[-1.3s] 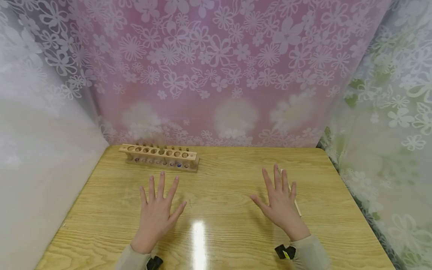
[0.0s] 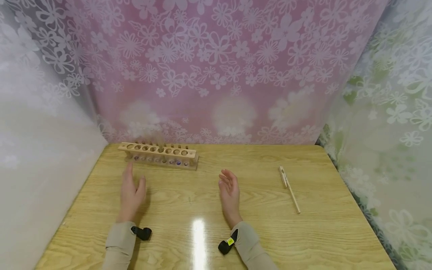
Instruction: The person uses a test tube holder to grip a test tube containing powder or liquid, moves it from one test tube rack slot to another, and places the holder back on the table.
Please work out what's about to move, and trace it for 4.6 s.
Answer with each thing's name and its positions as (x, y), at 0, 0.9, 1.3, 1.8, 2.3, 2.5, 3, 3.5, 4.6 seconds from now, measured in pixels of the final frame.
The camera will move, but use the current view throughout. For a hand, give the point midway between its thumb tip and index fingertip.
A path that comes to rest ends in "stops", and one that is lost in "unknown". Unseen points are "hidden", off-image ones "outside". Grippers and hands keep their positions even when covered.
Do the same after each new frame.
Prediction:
wooden test tube rack: (159, 155) (159, 155) (159, 155) (159, 155) (160, 155) (161, 155) (166, 156) (174, 158) (192, 161)
left hand: (143, 168) (138, 161) (133, 159) (134, 152) (138, 153) (138, 154) (139, 157) (147, 163) (163, 169)
right hand: (227, 176) (217, 170) (210, 168) (201, 166) (198, 167) (199, 166) (206, 164) (215, 164) (231, 166)

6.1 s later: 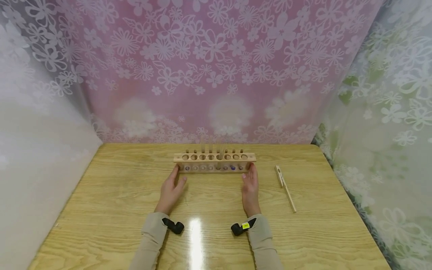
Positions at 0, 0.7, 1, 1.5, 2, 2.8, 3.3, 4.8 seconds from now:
left hand: (186, 170) (185, 170) (183, 169) (178, 168) (179, 166) (183, 162) stops
right hand: (252, 168) (252, 168) (256, 168) (266, 169) (289, 176) (287, 182) (287, 182) (288, 175)

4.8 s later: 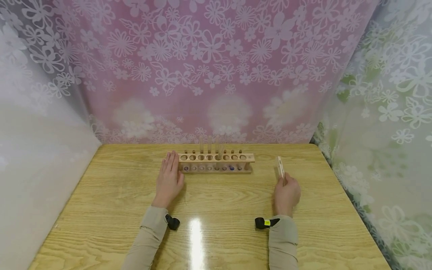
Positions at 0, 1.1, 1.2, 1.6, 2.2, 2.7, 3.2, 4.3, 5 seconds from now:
wooden test tube holder clamp: (284, 179) (274, 162) (271, 161) (263, 155) (255, 150) (249, 151) (244, 151) (239, 155) (238, 159)
right hand: (287, 174) (273, 157) (270, 155) (262, 151) (254, 147) (246, 148) (242, 150) (239, 153) (237, 157)

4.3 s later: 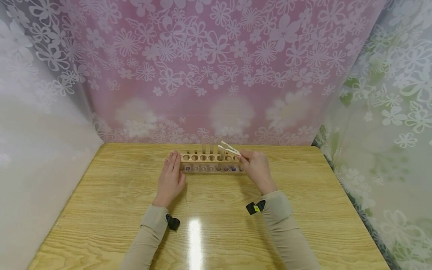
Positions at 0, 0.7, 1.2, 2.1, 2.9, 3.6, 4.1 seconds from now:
wooden test tube holder clamp: (242, 156) (240, 160) (239, 161) (240, 162) (241, 157) (243, 152) (249, 148)
glass test tube with brownish contents: (220, 157) (220, 157) (220, 157) (220, 156) (221, 152) (223, 148) (228, 145)
right hand: (242, 154) (240, 158) (239, 162) (239, 165) (238, 155) (241, 150) (246, 146)

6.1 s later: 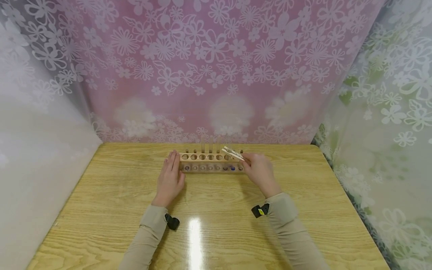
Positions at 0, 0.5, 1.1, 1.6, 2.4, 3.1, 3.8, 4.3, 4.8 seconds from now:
wooden test tube holder clamp: (246, 160) (245, 161) (245, 161) (246, 157) (258, 148) (274, 149) (285, 161) (285, 174) (286, 181)
right hand: (245, 158) (245, 159) (244, 159) (245, 155) (257, 145) (273, 146) (283, 157) (284, 169) (287, 175)

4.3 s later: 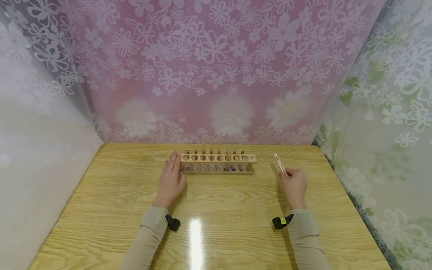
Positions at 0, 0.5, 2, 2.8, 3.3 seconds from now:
wooden test tube holder clamp: (286, 175) (287, 181) (287, 185) stops
right hand: (285, 170) (288, 176) (280, 167) (263, 164) (257, 166)

